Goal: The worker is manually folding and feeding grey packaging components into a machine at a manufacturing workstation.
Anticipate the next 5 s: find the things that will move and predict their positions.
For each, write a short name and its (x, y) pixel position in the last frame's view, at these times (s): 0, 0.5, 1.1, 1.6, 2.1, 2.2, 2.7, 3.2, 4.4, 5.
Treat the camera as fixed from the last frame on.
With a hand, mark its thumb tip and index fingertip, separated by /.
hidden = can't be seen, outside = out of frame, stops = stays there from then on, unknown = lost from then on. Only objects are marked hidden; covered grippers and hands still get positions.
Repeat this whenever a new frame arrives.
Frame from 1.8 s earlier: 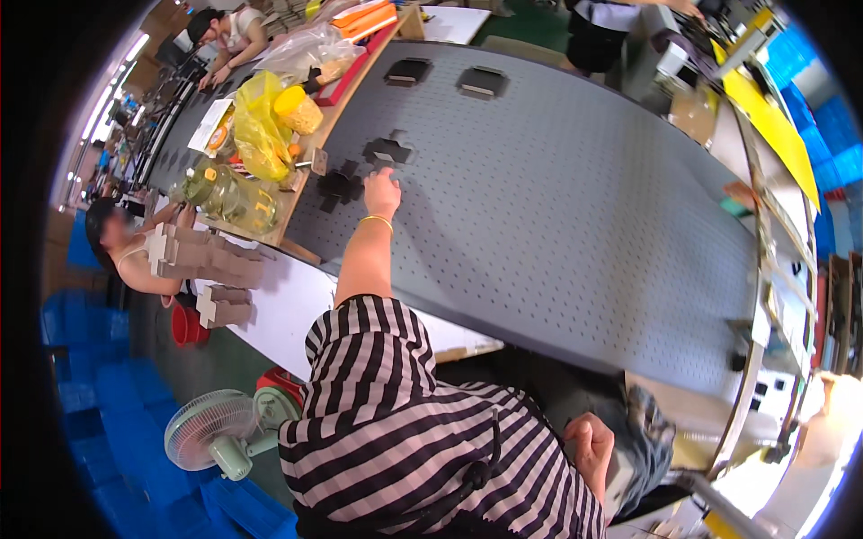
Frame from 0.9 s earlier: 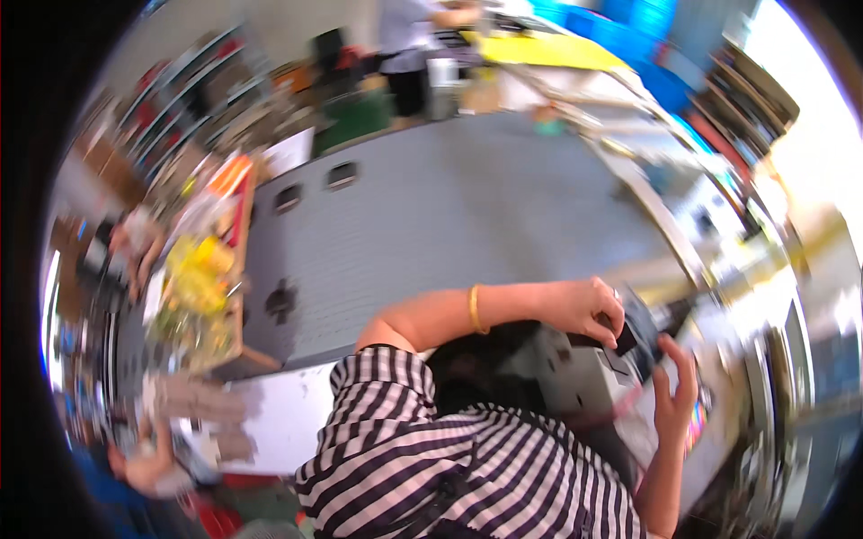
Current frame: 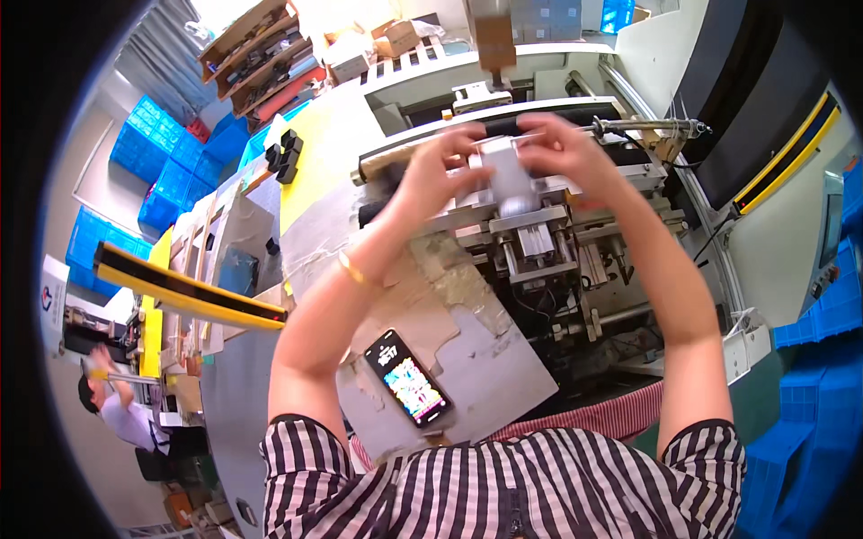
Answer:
grey cross-shaped box blank: hidden hidden outside outside outside outside (480, 497) (510, 93) hidden hidden
grey cross-shaped box blank: hidden hidden outside outside outside outside hidden hidden outside (267, 525)
left hand: (492, 178)/(487, 142) (481, 178)/(454, 117) outside outside/(325, 538) (356, 489)/(351, 480) (396, 486)/(391, 479) (466, 384)/(469, 361) (484, 93)/(465, 56) outside (293, 474)/(295, 470)
right hand: (528, 165)/(526, 131) (563, 112)/(541, 108) (359, 506)/(350, 502) (339, 534)/(334, 530) (381, 469)/(357, 452) (431, 463)/(414, 449) (508, 370)/(501, 317) (516, 84)/(515, 64) (329, 509)/(342, 500) (325, 483)/(319, 479)

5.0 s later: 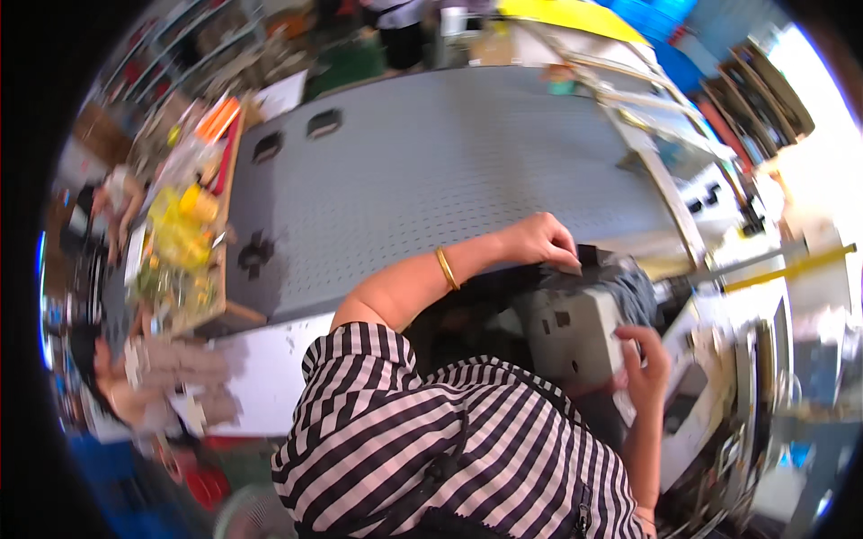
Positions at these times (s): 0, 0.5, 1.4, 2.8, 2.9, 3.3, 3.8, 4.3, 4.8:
grey cross-shaped box blank: (577, 263) (719, 499) (798, 435) hidden hidden hidden hidden hidden hidden
grey cross-shaped box blank: (255, 253) (255, 253) hidden (320, 237) (330, 230) (641, 381) (724, 505) (780, 459) hidden
left hand: (573, 264)/(570, 262) (696, 462)/(701, 459) (796, 414)/(815, 403) (313, 248)/(311, 241) (326, 239)/(325, 235) (609, 327)/(614, 323) (695, 467)/(701, 461) (764, 423)/(775, 420) (781, 432)/(807, 402)
right hand: (624, 345)/(622, 335) (682, 474)/(691, 458) (799, 430)/(806, 422) (498, 329)/(492, 311) (499, 339)/(495, 321) (661, 382)/(675, 361) (688, 479)/(697, 462) (762, 445)/(775, 435) (802, 464)/(805, 455)

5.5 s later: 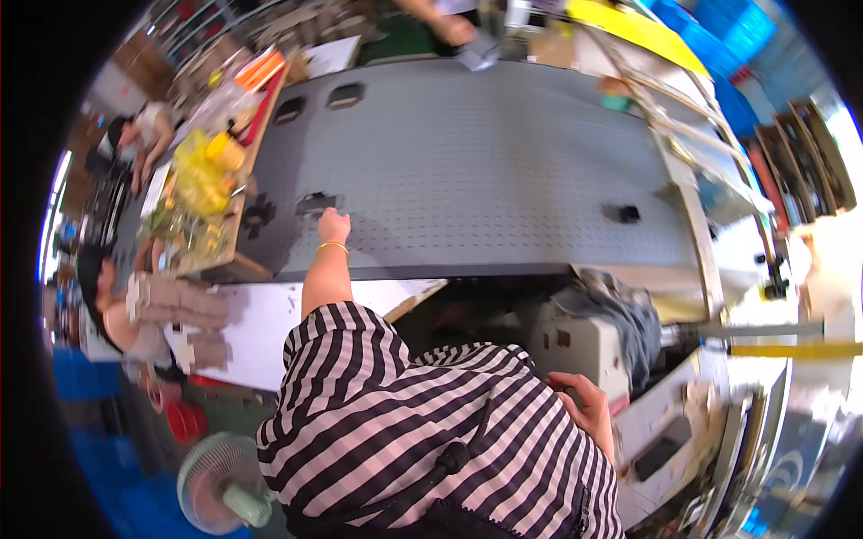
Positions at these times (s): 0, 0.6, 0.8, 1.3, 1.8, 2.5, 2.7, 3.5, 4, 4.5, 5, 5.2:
grey cross-shaped box blank: (317, 206) (413, 197) (568, 291) outside outside hidden hidden hidden hidden hidden hidden hidden
grey cross-shaped box blank: (258, 216) (258, 216) (258, 216) (258, 216) (258, 216) (258, 216) (258, 216) (329, 213) (608, 348) (678, 536) (742, 530) (762, 522)
left hand: (347, 215)/(338, 211) (421, 196)/(421, 197) (575, 279)/(578, 273) (655, 513)/(659, 513) (700, 499)/(716, 499) (731, 489)/(759, 481) (695, 385)/(703, 378) (328, 223)/(328, 224) (604, 321)/(605, 305) (664, 509)/(669, 504) (728, 496)/(747, 488) (765, 492)/(785, 479)
right hand: (555, 396)/(554, 376) (521, 352)/(520, 329) (604, 378)/(611, 351) (639, 513)/(653, 499) (700, 518)/(723, 515) (735, 517)/(735, 508) (620, 482)/(620, 473) (475, 306)/(459, 289) (647, 353)/(654, 331) (656, 516)/(673, 503) (725, 511)/(743, 507) (759, 503)/(771, 498)

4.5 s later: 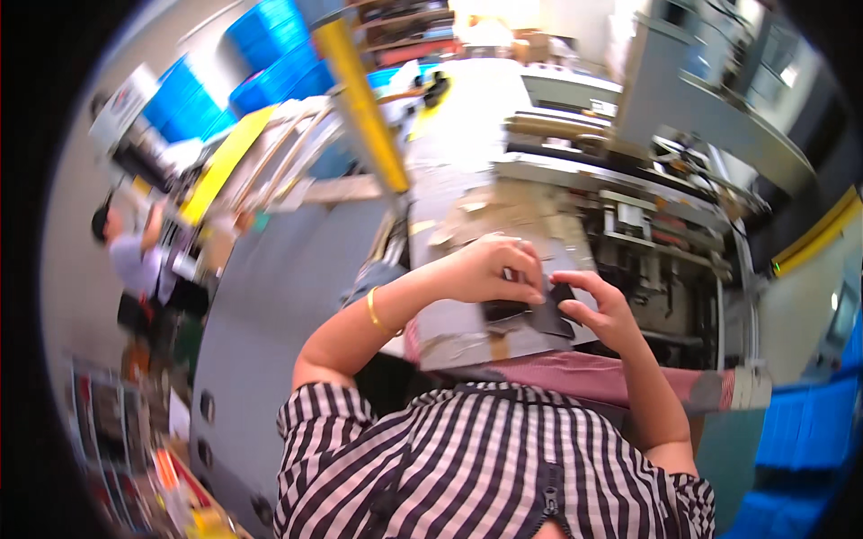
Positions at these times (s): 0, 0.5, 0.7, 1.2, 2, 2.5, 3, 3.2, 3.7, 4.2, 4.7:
grey cross-shaped box blank: (542, 305) (634, 163) (649, 118) hidden hidden hidden hidden hidden hidden hidden hidden
grey cross-shaped box blank: (263, 509) (263, 509) (263, 509) (263, 509) (268, 481) (266, 479) (272, 460) (269, 426) (370, 313) (612, 211) (646, 111)
left hand: (533, 305)/(534, 294) (612, 175)/(613, 145) (633, 112)/(626, 81) (496, 215)/(498, 195) (281, 488)/(276, 485) (277, 451)/(275, 448) (279, 468)/(281, 465) (272, 423)/(275, 427) (381, 307)/(381, 297) (588, 223)/(594, 202) (639, 109)/(633, 70)
right hand: (563, 306)/(558, 278) (637, 177)/(642, 147) (651, 118)/(653, 100) (527, 291)/(521, 293) (303, 428)/(294, 428) (366, 408)/(354, 402) (333, 419)/(323, 417) (326, 408)/(316, 404) (423, 305)/(407, 288) (620, 221)/(627, 184) (654, 108)/(653, 90)

